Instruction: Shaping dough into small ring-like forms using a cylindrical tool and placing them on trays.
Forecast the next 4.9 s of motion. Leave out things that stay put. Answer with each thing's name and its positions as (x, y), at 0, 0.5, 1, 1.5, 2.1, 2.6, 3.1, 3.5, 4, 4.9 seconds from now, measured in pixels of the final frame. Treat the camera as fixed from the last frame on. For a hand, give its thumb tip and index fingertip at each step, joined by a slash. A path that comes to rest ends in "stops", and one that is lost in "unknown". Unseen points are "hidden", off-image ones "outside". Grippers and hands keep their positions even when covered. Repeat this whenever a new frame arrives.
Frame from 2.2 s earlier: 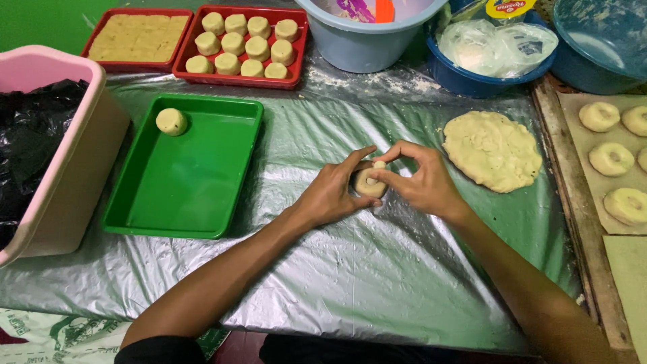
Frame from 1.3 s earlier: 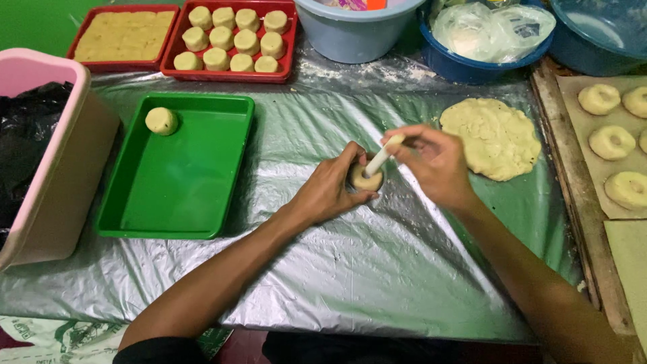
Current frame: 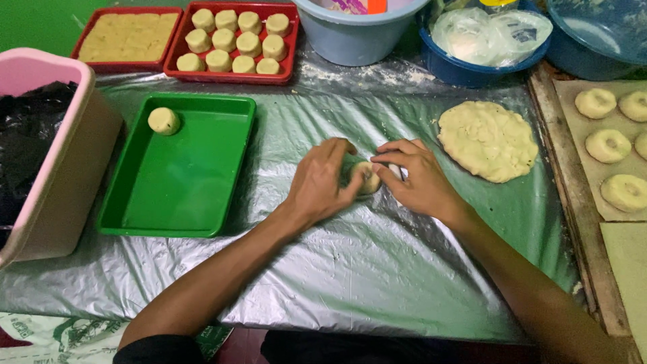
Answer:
plain dough ring: (366, 178) (364, 181) (404, 134) outside outside outside hidden hidden hidden hidden
left hand: (363, 174)/(355, 160) (356, 173)/(352, 170) (397, 126)/(378, 97) (597, 229)/(618, 220) (643, 297)/(633, 266) (556, 284)/(552, 259) (341, 224)/(340, 215) (281, 205)/(275, 197) (262, 205)/(253, 203) (266, 208)/(253, 200)
right hand: (378, 168)/(373, 162) (371, 180)/(371, 167) (406, 122)/(405, 111) outside outside outside (427, 133)/(422, 127) (240, 140)/(237, 135) (157, 138)/(152, 113) (176, 142)/(149, 111)

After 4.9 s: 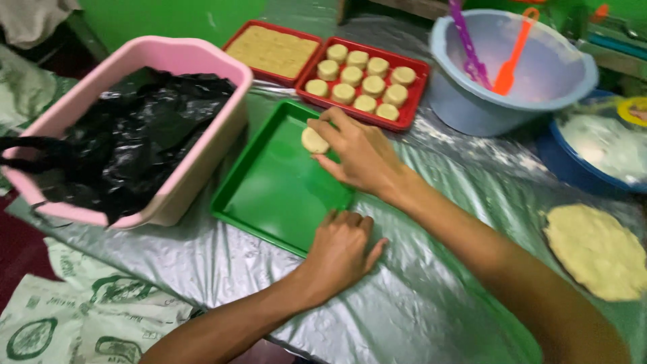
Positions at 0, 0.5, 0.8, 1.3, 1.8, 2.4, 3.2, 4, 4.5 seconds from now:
dough round with dark speck: (315, 140) (476, 214) (476, 226) hidden hidden (480, 222) (479, 228) (479, 234) (479, 234)
white cylindrical tool: (502, 265) (502, 265) (502, 265) (503, 260) (529, 230) (520, 207) (499, 219) stops
small dough scrap: hidden hidden hidden hidden (532, 203) (534, 195) (512, 211) (505, 212) (504, 214)
left hand: (379, 242)/(365, 229) (443, 256)/(438, 234) (479, 246)/(473, 207) (485, 265)/(501, 225) (491, 280)/(500, 219) (475, 227)/(483, 191) (469, 222)/(484, 212) (483, 220)/(484, 211) (485, 224)/(487, 212)
right hand: (323, 157)/(315, 125) (478, 230)/(477, 198) (482, 246)/(479, 212) (495, 256)/(501, 242) (526, 220)/(531, 200) (522, 206)/(531, 183) (510, 218)/(506, 204) (497, 220)/(498, 208) (492, 222)/(496, 209)

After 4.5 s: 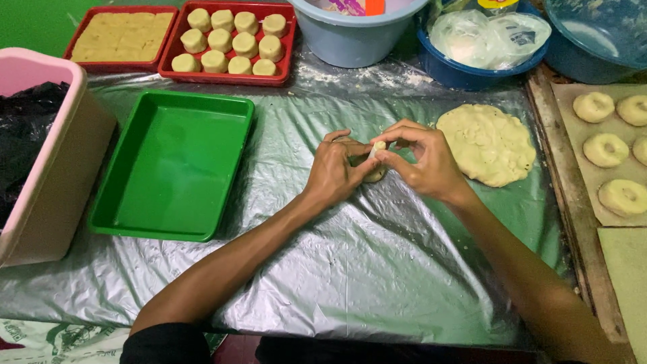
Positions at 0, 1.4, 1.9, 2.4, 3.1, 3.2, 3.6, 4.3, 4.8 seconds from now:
white cylindrical tool: (376, 156) (372, 157) (372, 154) (373, 156) (372, 158) (372, 158) (377, 154) (402, 146) (414, 150)
small dough scrap: (380, 146) (377, 148) (376, 144) (377, 146) (375, 150) (376, 150) (386, 141) (414, 119) (417, 120)
left hand: (377, 160)/(377, 148) (382, 177)/(374, 152) (381, 186)/(373, 140) (380, 186)/(372, 135) (383, 185)/(370, 145) (383, 185)/(366, 148) (383, 185)/(364, 150) (382, 183)/(371, 166) (383, 183)/(369, 166)
right hand: (372, 157)/(373, 143) (373, 157)/(369, 147) (366, 157)/(366, 144) (368, 158)/(374, 146) (366, 163)/(367, 149) (366, 162)/(369, 148) (373, 153)/(372, 137) (403, 126)/(402, 117) (409, 124)/(408, 122)

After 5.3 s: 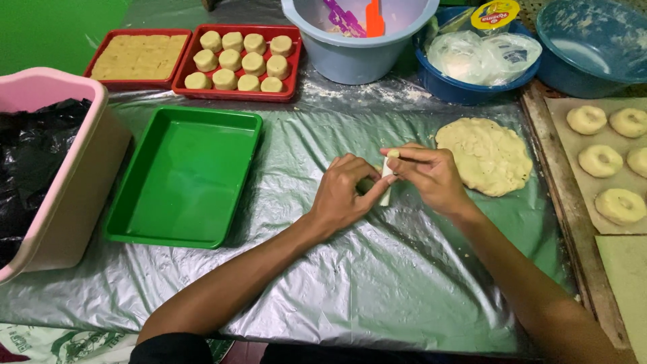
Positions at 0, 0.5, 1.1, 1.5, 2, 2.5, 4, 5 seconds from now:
dough round with dark speck: (373, 177) (369, 174) (369, 174) (369, 174) (369, 174) (369, 174) (375, 153) (369, 160)
white cylindrical tool: (387, 180) (381, 175) (380, 175) (379, 175) (378, 175) (390, 229) stops
small dough scrap: (392, 154) (407, 141) (476, 145) (479, 152) hidden hidden hidden hidden
left hand: (392, 182)/(377, 182) (389, 188)/(369, 192) (387, 186)/(374, 187) (384, 186)/(375, 184) (383, 186)/(375, 183) (386, 238)/(376, 234) (374, 162)/(370, 159) (372, 160)/(367, 150)
right hand: (391, 160)/(389, 149) (401, 148)/(402, 141) (477, 145)/(484, 152) (486, 156)/(484, 151) (478, 157)/(505, 150) (476, 152)/(500, 158) (379, 157)/(384, 134) (372, 181)/(374, 166)

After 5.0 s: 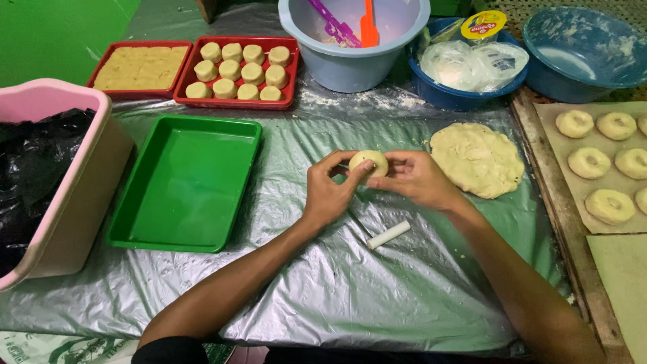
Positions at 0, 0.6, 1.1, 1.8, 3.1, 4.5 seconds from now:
left hand: (371, 165)/(366, 155) (365, 163)/(362, 138) (374, 178)/(361, 134) (359, 156)/(358, 151) (374, 175)/(361, 140) (374, 169)/(359, 145)
right hand: (371, 185)/(373, 170) (380, 171)/(375, 178) (388, 155)/(379, 157) (383, 158)/(379, 153) (379, 154)/(382, 148) (380, 159)/(385, 146)

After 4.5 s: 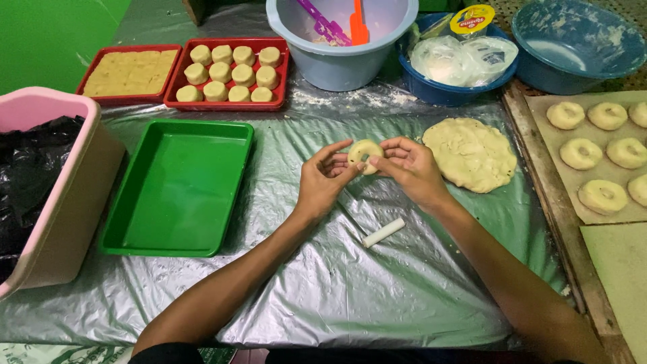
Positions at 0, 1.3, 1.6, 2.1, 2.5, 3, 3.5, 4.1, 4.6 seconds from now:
dough round with dark speck: (365, 157) (366, 155) (378, 145) (603, 127) outside outside outside hidden hidden
left hand: (367, 168)/(352, 143) (362, 164)/(348, 137) (358, 164)/(351, 142) (450, 184)/(463, 169) (636, 270)/outside outside (636, 307)/outside (457, 258)/(451, 260) (249, 205)/(247, 181)
right hand: (373, 158)/(377, 144) (375, 152)/(374, 147) (386, 140)/(389, 136) (631, 127)/(613, 122) outside outside outside (524, 195)/(518, 186) (323, 154)/(321, 147)

